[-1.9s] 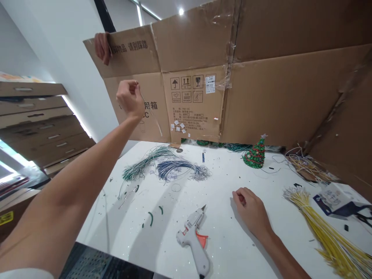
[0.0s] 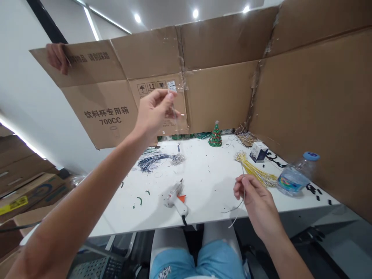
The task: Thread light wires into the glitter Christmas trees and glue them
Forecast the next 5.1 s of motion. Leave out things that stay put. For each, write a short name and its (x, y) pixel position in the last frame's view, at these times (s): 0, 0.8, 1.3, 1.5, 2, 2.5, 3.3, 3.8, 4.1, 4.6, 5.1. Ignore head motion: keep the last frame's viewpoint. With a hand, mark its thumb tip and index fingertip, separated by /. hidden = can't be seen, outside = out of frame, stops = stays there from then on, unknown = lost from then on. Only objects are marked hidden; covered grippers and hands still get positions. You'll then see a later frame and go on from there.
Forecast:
green glitter Christmas tree with silver star: (216, 136) (216, 136) (216, 136) (216, 136) (215, 133) (217, 132) (219, 163) (221, 194) (217, 188) (217, 185) (217, 185)
thin green and white light wire: (243, 188) (264, 182) (255, 179) (251, 176) (248, 175) (248, 177) (268, 183) (271, 173) (264, 177) (267, 182) (258, 176)
thin green and white light wire: (178, 143) (184, 168) (178, 179) stops
left hand: (176, 93)/(178, 96) (187, 157)/(186, 155) (209, 146)/(206, 149) (228, 150)/(229, 149) (218, 130)/(214, 122) (220, 129)/(215, 124) (225, 160)/(216, 150) (224, 195)/(221, 183) (221, 187)/(215, 176) (221, 180)/(215, 174) (237, 185)/(240, 190)
right hand: (243, 177)/(238, 182) (261, 168)/(255, 173) (252, 165)/(247, 170) (247, 165)/(242, 170) (244, 165)/(241, 171) (244, 166)/(240, 173) (267, 169)/(261, 171) (271, 177)/(265, 176) (263, 178)/(257, 178) (271, 177)/(264, 180) (263, 172)/(259, 174)

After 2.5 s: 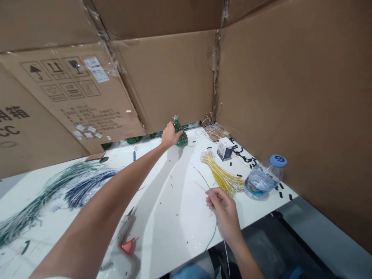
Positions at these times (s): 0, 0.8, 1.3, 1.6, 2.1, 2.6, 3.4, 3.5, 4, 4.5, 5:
green glitter Christmas tree with silver star: (180, 134) (158, 233) (174, 267) (171, 248) (164, 258) stops
thin green and white light wire: (214, 203) (237, 229) (242, 260) (230, 268) outside (219, 278) outside outside outside outside outside
left hand: (181, 131)/(176, 125) (156, 245)/(144, 214) (176, 274)/(170, 253) (175, 248)/(165, 231) outside outside outside outside outside outside outside
right hand: (209, 190)/(206, 195) (235, 212)/(228, 204) outside/(233, 258) outside/(220, 260) outside (227, 264)/(222, 255) outside/(201, 268) (208, 278)/(208, 257) outside outside outside

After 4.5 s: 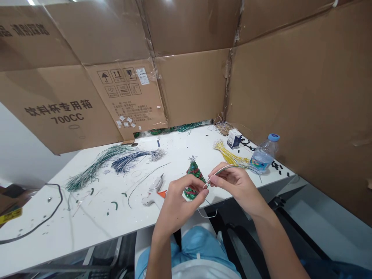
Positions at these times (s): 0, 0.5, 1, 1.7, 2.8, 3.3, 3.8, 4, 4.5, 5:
left hand: (207, 190)/(208, 192) (206, 183)/(208, 185) (206, 183)/(207, 189) (206, 183)/(206, 192) (204, 182)/(205, 183) (205, 182)/(206, 184) (205, 182)/(208, 187) (206, 183)/(208, 182) (203, 182)/(206, 184) (206, 183)/(207, 187)

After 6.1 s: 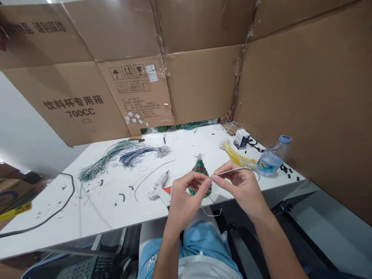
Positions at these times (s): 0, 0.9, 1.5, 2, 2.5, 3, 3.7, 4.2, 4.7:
green glitter Christmas tree with silver star: (200, 174) (201, 177) (207, 188) (208, 189) stops
thin green and white light wire: (247, 168) (244, 163) (243, 166) (250, 172) (250, 176) (248, 190) (249, 185) (248, 178) (255, 175)
left hand: (211, 179)/(211, 185) (205, 174)/(198, 164) (209, 177)/(206, 166) (210, 178)/(207, 167) (208, 177)/(206, 167) (207, 179)/(205, 168) (209, 179)/(205, 169) (214, 181)/(208, 168) (214, 182)/(209, 169)
right hand: (212, 178)/(215, 178) (214, 166)/(217, 168) (219, 168)/(223, 168) (218, 169)/(220, 171) (216, 173)/(218, 175) (214, 180)/(216, 181) (215, 174)/(217, 176) (214, 171)/(219, 169) (217, 170)/(216, 173)

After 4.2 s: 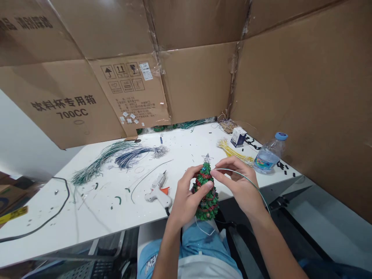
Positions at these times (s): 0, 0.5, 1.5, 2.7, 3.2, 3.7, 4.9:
thin green and white light wire: (246, 177) (252, 175) (252, 191) (256, 190) (256, 188) (253, 178) (240, 171)
right hand: (211, 171)/(217, 169) (215, 170)/(214, 174) (212, 173)/(212, 176) (212, 172)/(213, 176) (210, 174)/(212, 176) stops

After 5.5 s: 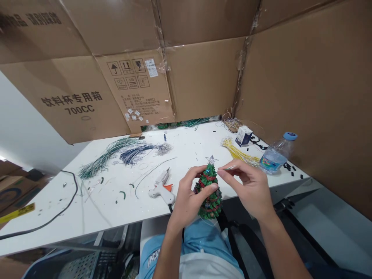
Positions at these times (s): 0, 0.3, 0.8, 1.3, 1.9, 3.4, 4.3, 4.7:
green glitter Christmas tree with silver star: (210, 192) (209, 192) (210, 192) (208, 190) (206, 190) (203, 181) (208, 174) (206, 181)
left hand: (217, 185)/(210, 169) (216, 184)/(209, 169) (218, 184)/(210, 168) (215, 182)/(208, 168) (213, 182)/(206, 168) (210, 180)/(206, 167) stops
right hand: (219, 171)/(220, 175) (220, 172)/(220, 173) (221, 172)/(218, 173) (218, 175)/(213, 174) stops

